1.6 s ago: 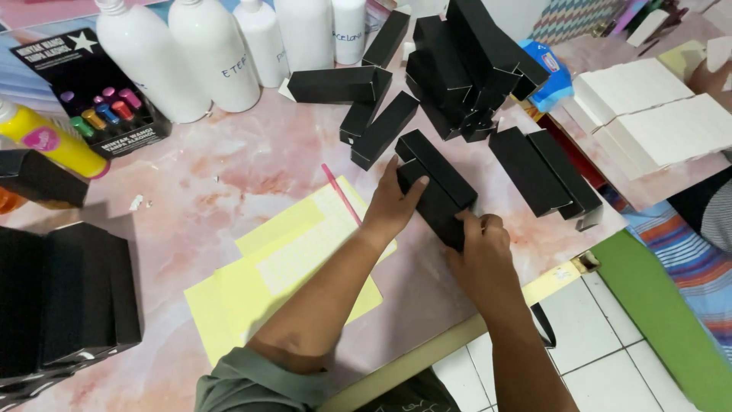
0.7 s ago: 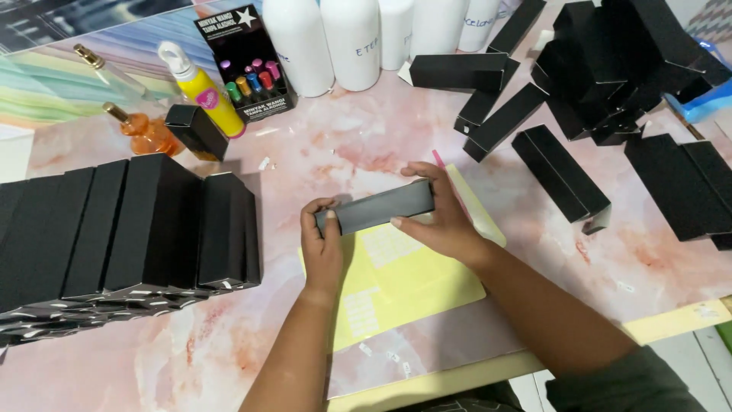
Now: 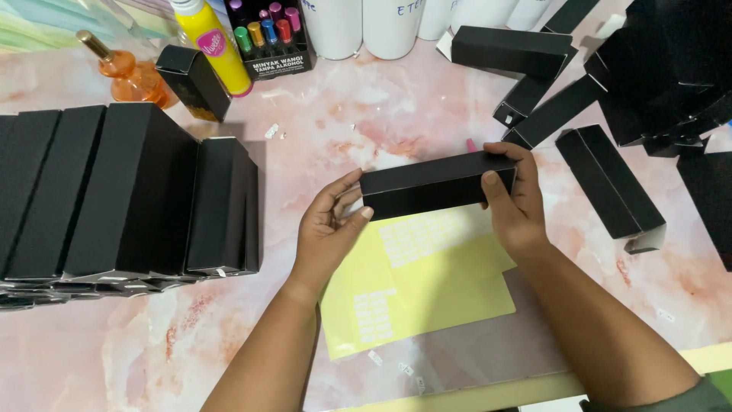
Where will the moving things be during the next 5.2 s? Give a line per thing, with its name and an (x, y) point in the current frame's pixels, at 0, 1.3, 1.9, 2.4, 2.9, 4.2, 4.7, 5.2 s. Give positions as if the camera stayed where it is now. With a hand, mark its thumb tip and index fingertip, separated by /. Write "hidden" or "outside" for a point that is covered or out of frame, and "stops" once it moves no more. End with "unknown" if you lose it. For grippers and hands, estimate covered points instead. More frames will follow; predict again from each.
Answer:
long black cardboard box: (435, 185) (406, 213) (409, 212) (413, 214) (417, 218) (446, 225) (410, 205) (423, 204)
left hand: (367, 214)/(354, 174) (391, 228)/(381, 217) (362, 220)/(367, 204) (399, 239)/(379, 193) (403, 241)/(395, 209) (416, 262)/(384, 179) (378, 236)/(341, 163) (381, 219)/(386, 204)
right hand: (492, 174)/(490, 151) (439, 217)/(441, 205) (441, 215)/(449, 184) (433, 218)/(437, 206) (429, 220)/(435, 226) (397, 257)/(399, 251) (478, 189)/(478, 190) (469, 190)/(476, 182)

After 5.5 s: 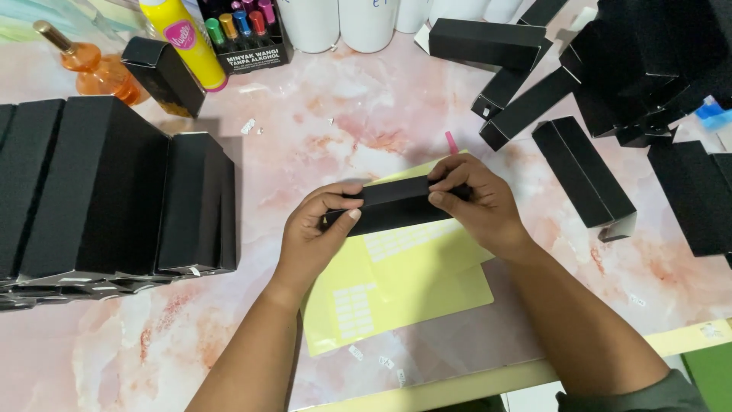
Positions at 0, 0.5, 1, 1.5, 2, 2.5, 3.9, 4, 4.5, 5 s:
long black cardboard box: (396, 204) (395, 210) (398, 214) (421, 220) (399, 214) (400, 209) (395, 212) (388, 211) (400, 208) (405, 206)
left hand: (360, 213)/(361, 204) (381, 225)/(374, 212) (392, 239)/(346, 168) (399, 247)/(347, 169) (391, 239)/(321, 161) (389, 247)/(331, 163) (338, 201)/(363, 200) (344, 205)/(332, 163) (356, 231)/(325, 162) (360, 215)/(353, 185)
right hand: (431, 196)/(434, 190) (407, 212)/(411, 210) (404, 223)/(409, 226) (375, 244)/(375, 239) (404, 222)/(403, 224) (446, 178)/(433, 160) (436, 197)/(425, 160) (433, 204)/(428, 167) (458, 170)/(443, 182) (487, 172)/(463, 166)

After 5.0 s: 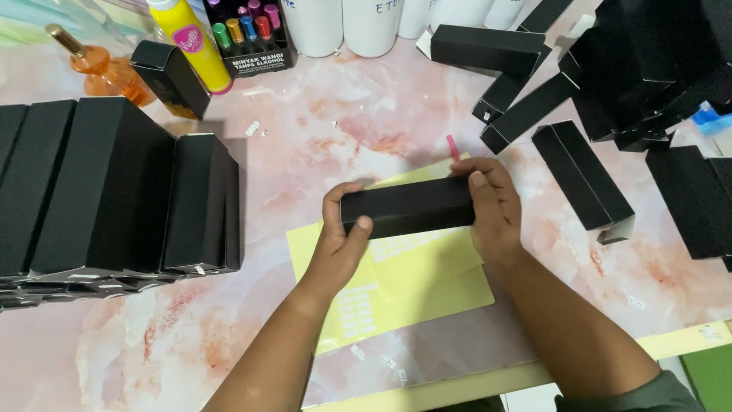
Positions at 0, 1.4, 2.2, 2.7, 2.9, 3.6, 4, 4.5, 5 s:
long black cardboard box: (407, 207) (449, 177) (416, 215) (416, 212) (416, 208) (418, 206) (417, 204) (415, 205) (422, 205)
left hand: (363, 215)/(357, 186) (405, 255)/(422, 228) (385, 235)/(371, 208) (381, 231)/(365, 194) (382, 230)/(361, 184) (384, 238)/(367, 184) (382, 244)/(376, 193) (377, 245)/(379, 195) (394, 235)/(392, 209)
right hand: (488, 174)/(464, 168) (449, 192)/(511, 121) (414, 247)/(407, 228) (415, 248)/(410, 227) (422, 243)/(418, 217) (419, 237)/(422, 208) (420, 235)/(423, 207) (421, 235)/(424, 208) (439, 220)/(448, 185)

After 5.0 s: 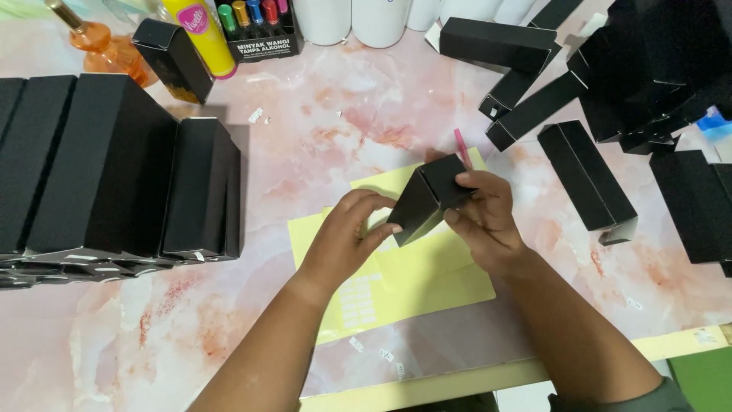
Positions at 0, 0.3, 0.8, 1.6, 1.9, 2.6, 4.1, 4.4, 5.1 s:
long black cardboard box: (429, 198) (429, 202) (421, 212) (426, 202) (429, 202) (415, 207) (425, 199) (422, 200) (419, 200)
left hand: (398, 227)/(397, 202) (388, 227)/(392, 222) (398, 226)/(391, 217) (392, 228)/(388, 219) (393, 238)/(385, 230) (402, 231)/(390, 200) (386, 232)/(372, 172) (387, 239)/(383, 182) (378, 239)/(368, 175)
right hand: (445, 214)/(457, 178) (434, 229)/(459, 182) (419, 244)/(436, 198) (444, 225)/(456, 181) (444, 226)/(459, 178) (451, 211)/(442, 168) (429, 229)/(455, 187) (427, 229)/(450, 189) (428, 230)/(450, 188)

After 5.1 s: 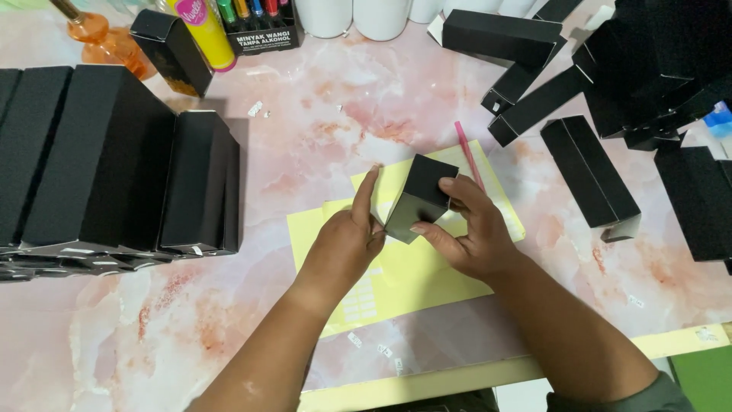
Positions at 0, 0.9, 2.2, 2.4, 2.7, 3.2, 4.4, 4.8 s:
long black cardboard box: (420, 197) (423, 196) (418, 201) (418, 201) (417, 201) (399, 243) (399, 220) (399, 205)
left hand: (378, 236)/(369, 171) (380, 230)/(383, 207) (386, 223)/(370, 186) (387, 226)/(366, 177) (384, 236)/(381, 190) (386, 219)/(369, 169) (363, 198)/(358, 186) (372, 209)/(351, 209)
right hand: (428, 228)/(451, 185) (431, 227)/(455, 183) (423, 236)/(442, 188) (423, 235)/(443, 186) (428, 234)/(446, 184) (423, 225)/(423, 160) (428, 259)/(429, 228) (436, 206)/(436, 192)

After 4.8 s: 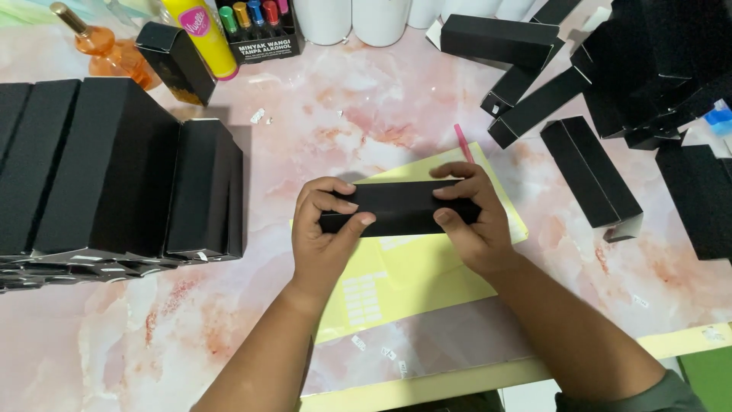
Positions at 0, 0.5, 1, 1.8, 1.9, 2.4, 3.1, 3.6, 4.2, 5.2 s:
long black cardboard box: (399, 208) (384, 196) (346, 166) (351, 167) (356, 168) (369, 179) stops
pink pen: (464, 145) (464, 145) (464, 145) (453, 169) (437, 161) (504, 139) (493, 145) (486, 136) (476, 127) (475, 126)
left hand: (372, 213)/(351, 213) (399, 243)/(381, 191) (354, 210)/(319, 169) (358, 210)/(327, 168) (359, 210)/(335, 170) (363, 220)/(351, 173) (371, 229)/(359, 191) stops
right hand: (436, 209)/(436, 195) (405, 238)/(410, 189) (461, 191)/(488, 201) (458, 205)/(473, 217) (455, 195)/(453, 207) (449, 191)/(458, 185) (430, 153)/(448, 161) (425, 156)/(445, 168) stops

